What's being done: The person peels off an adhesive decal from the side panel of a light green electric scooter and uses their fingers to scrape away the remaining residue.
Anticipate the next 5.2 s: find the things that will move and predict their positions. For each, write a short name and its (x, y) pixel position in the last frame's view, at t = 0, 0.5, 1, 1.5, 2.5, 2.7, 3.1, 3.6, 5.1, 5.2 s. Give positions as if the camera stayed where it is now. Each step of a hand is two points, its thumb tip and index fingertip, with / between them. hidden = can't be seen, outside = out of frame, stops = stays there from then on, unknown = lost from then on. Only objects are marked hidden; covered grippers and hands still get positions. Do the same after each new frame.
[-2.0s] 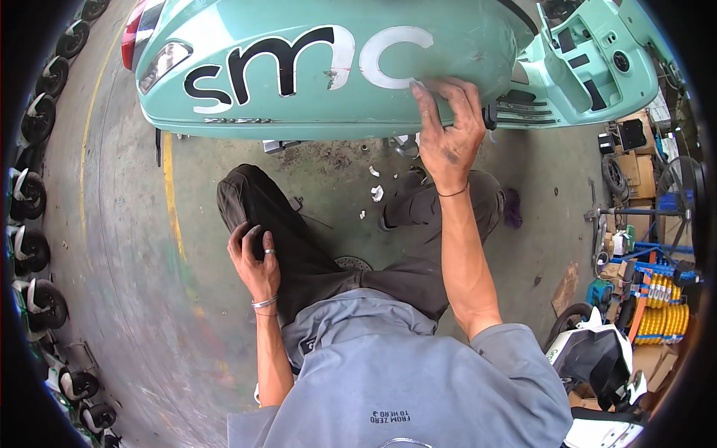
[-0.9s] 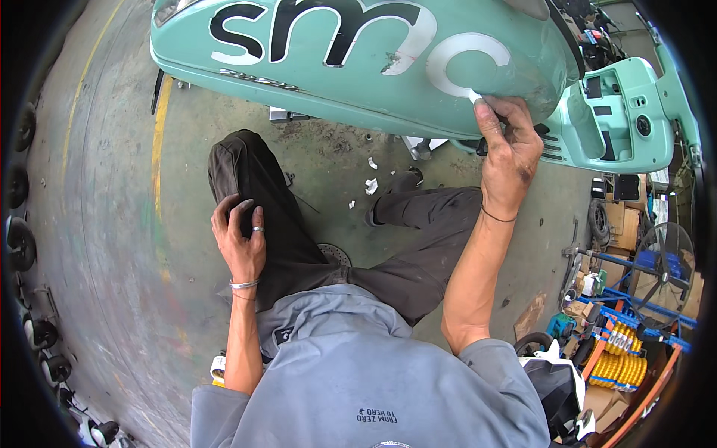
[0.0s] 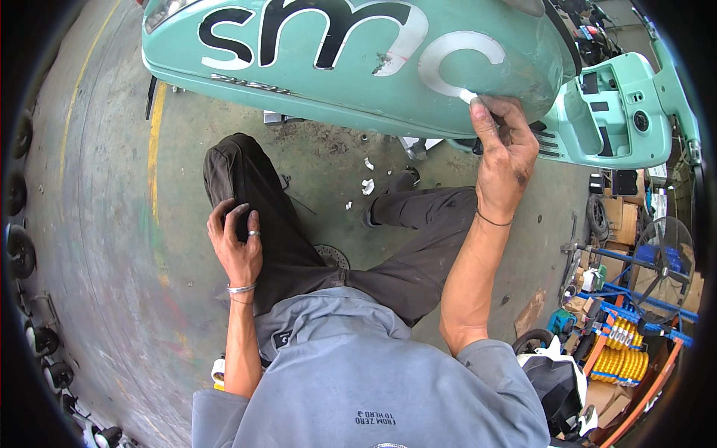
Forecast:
dark metal scraper blade: hidden hidden hidden outside outside outside (517, 110) (483, 152) (474, 148) (474, 147)
left hand: (253, 215)/(245, 208) (253, 216)/(244, 208) (253, 215)/(244, 209) (256, 216)/(246, 208) (253, 217)/(244, 209) (252, 218)/(242, 211) (315, 178)/(316, 169) (462, 94)/(477, 95) (446, 108)/(452, 87) (436, 113)/(458, 89)
right hand: (476, 105)/(477, 103) (475, 108)/(478, 101) (470, 113)/(472, 106) (577, 52)/(578, 36) outside unknown

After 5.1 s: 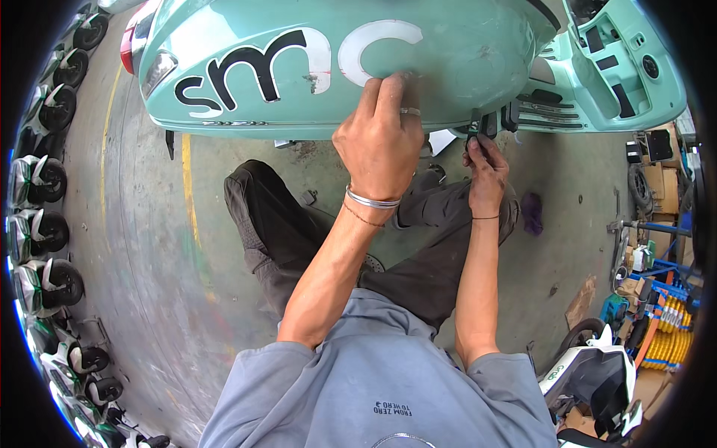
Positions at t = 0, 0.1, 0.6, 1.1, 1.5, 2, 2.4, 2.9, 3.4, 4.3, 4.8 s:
dark metal scraper blade: (474, 134) (474, 133) (474, 129) (477, 129) (473, 130) (474, 130) (477, 129) (479, 132) (470, 134) (441, 127) (399, 106)
left hand: (406, 102)/(401, 79) (398, 109)/(407, 80) (347, 133)/(366, 117) (375, 202)/(374, 192) (368, 205)/(375, 192) (365, 200)/(370, 172) (366, 193)/(366, 180) (409, 152)/(400, 147) (409, 160)/(399, 151) (385, 158)/(378, 155) (386, 101)/(384, 85)
right hand: (473, 145)/(474, 136) (473, 145)/(474, 136) (473, 145)/(475, 135) (474, 145)/(475, 136) (474, 146)/(474, 138) (474, 145)/(473, 137) (475, 146)/(476, 137) (478, 148)/(478, 139) (471, 145)/(471, 137) (454, 146)/(458, 134) (400, 162)/(414, 123)

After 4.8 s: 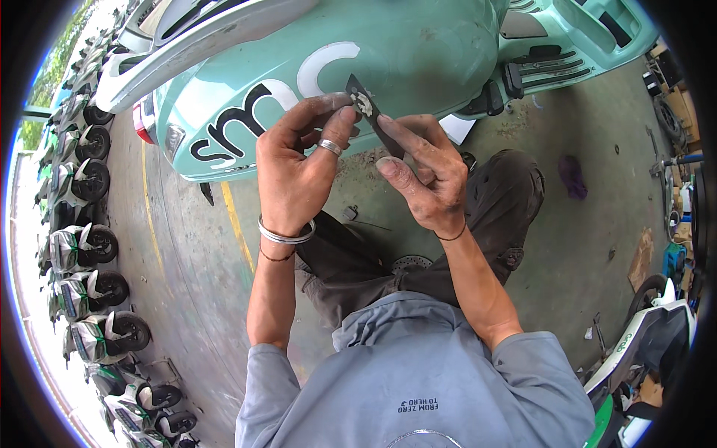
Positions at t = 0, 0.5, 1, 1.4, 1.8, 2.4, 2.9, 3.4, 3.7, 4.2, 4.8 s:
dark metal scraper blade: (373, 114) (403, 78) (400, 57) (378, 55) (381, 50) (379, 49) (378, 52) (376, 54) (372, 58) stops
left hand: (349, 116)/(348, 102) (387, 118)/(387, 114) (380, 85)/(389, 91) (365, 81)/(379, 95) (365, 78)/(380, 99) (364, 76)/(380, 99) (361, 77)/(377, 101) (356, 79)/(371, 91) (350, 79)/(362, 97) (348, 80)/(360, 97) (346, 81)/(357, 90)
right hand: (384, 164)/(385, 125) (395, 96)/(394, 82) (393, 75)/(391, 74) (393, 36)/(403, 25) (393, 33)/(405, 16) unknown

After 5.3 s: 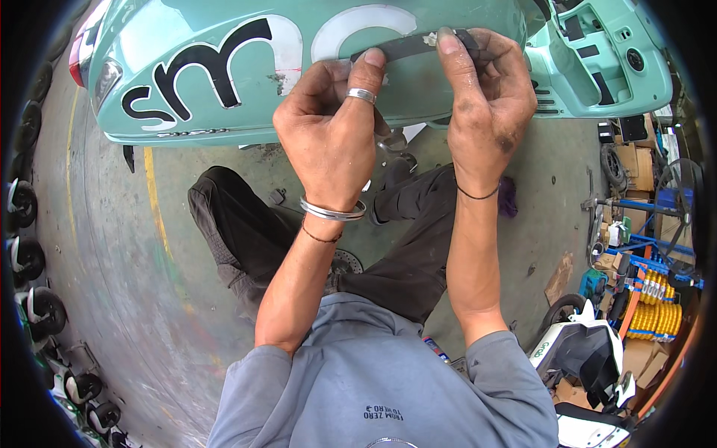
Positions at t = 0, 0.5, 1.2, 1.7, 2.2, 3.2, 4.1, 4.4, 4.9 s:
dark metal scraper blade: (411, 45) (411, 43) (411, 42) (418, 38) (423, 38) (425, 33) (425, 31) stops
left hand: (373, 59)/(374, 73) (372, 55)/(374, 69) (375, 53)/(374, 72) (382, 52)/(383, 71) (390, 55)/(388, 72) (392, 51)/(394, 76) (390, 51)/(392, 93) (391, 50)/(393, 89) (388, 48)/(394, 79)
right hand: (449, 40)/(460, 39) (449, 38)/(462, 37) (451, 34)/(460, 38) (456, 25)/(464, 29) (456, 28)/(465, 28) (462, 10)/(466, 17) (461, 10)/(467, 15) (462, 4)/(464, 10) (459, 4)/(463, 8)

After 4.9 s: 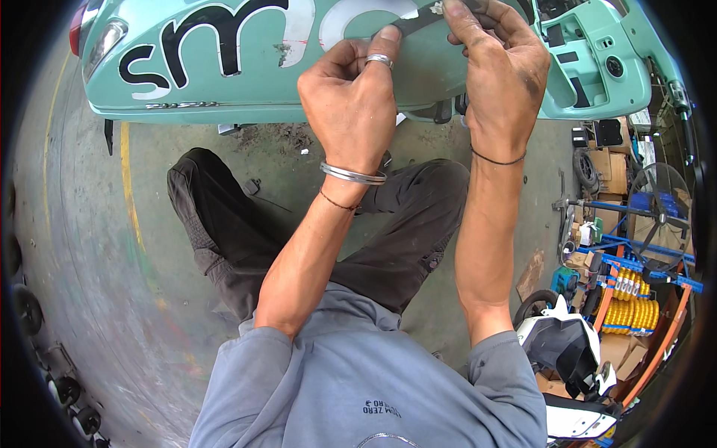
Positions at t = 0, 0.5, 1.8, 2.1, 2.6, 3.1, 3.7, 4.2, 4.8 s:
dark metal scraper blade: (422, 17) (422, 15) (416, 17) (452, 25) (448, 109) stops
white letter C decal: (341, 22) (341, 22) (341, 22) (341, 22) outside outside outside outside outside
left hand: (388, 33)/(389, 62) (388, 33)/(382, 77) (402, 55)/(383, 67) (394, 32)/(376, 14) (400, 17)/(388, 7) (390, 8)/(377, 9) (382, 7)/(365, 8) (384, 7)/(362, 6) (419, 13)/(361, 2)
right hand: (456, 0)/(458, 4) outside/(458, 1) outside (493, 16)/(484, 17) (471, 111)/(468, 106) (468, 114)/(464, 110) stops

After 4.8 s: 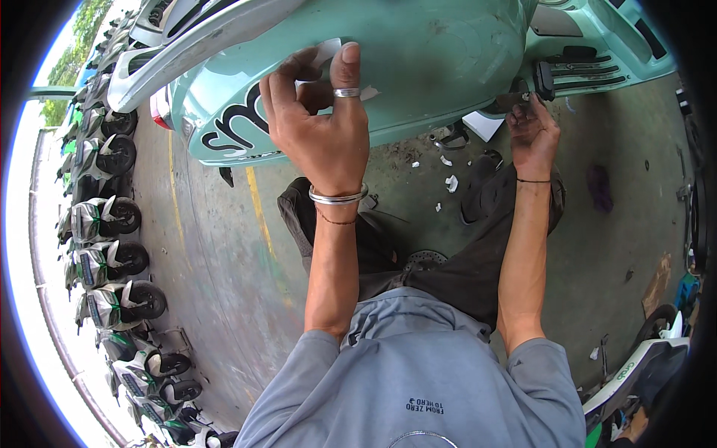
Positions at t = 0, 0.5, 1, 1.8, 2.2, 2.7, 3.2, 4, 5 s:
dark metal scraper blade: (511, 101) (511, 101) (512, 102) (531, 91) (420, 57) (363, 57) stops
white letter C decal: (323, 53) (334, 71) (321, 52) (315, 52) (313, 53) (311, 56) (307, 59) stops
left hand: (354, 44)/(318, 58) (341, 53)/(328, 63) (338, 57)/(327, 63) (336, 57)/(320, 60) (330, 57)/(312, 57) (329, 57)/(309, 58) (328, 57)/(310, 59) (325, 59)/(305, 60) (327, 62)/(302, 63)
right hand: (534, 99)/(530, 97) (535, 99)/(530, 97) (535, 99)/(530, 97) (563, 76)/(552, 63) (422, 57)/(460, 13) (364, 75)/(380, 43) (364, 72)/(371, 41) stops

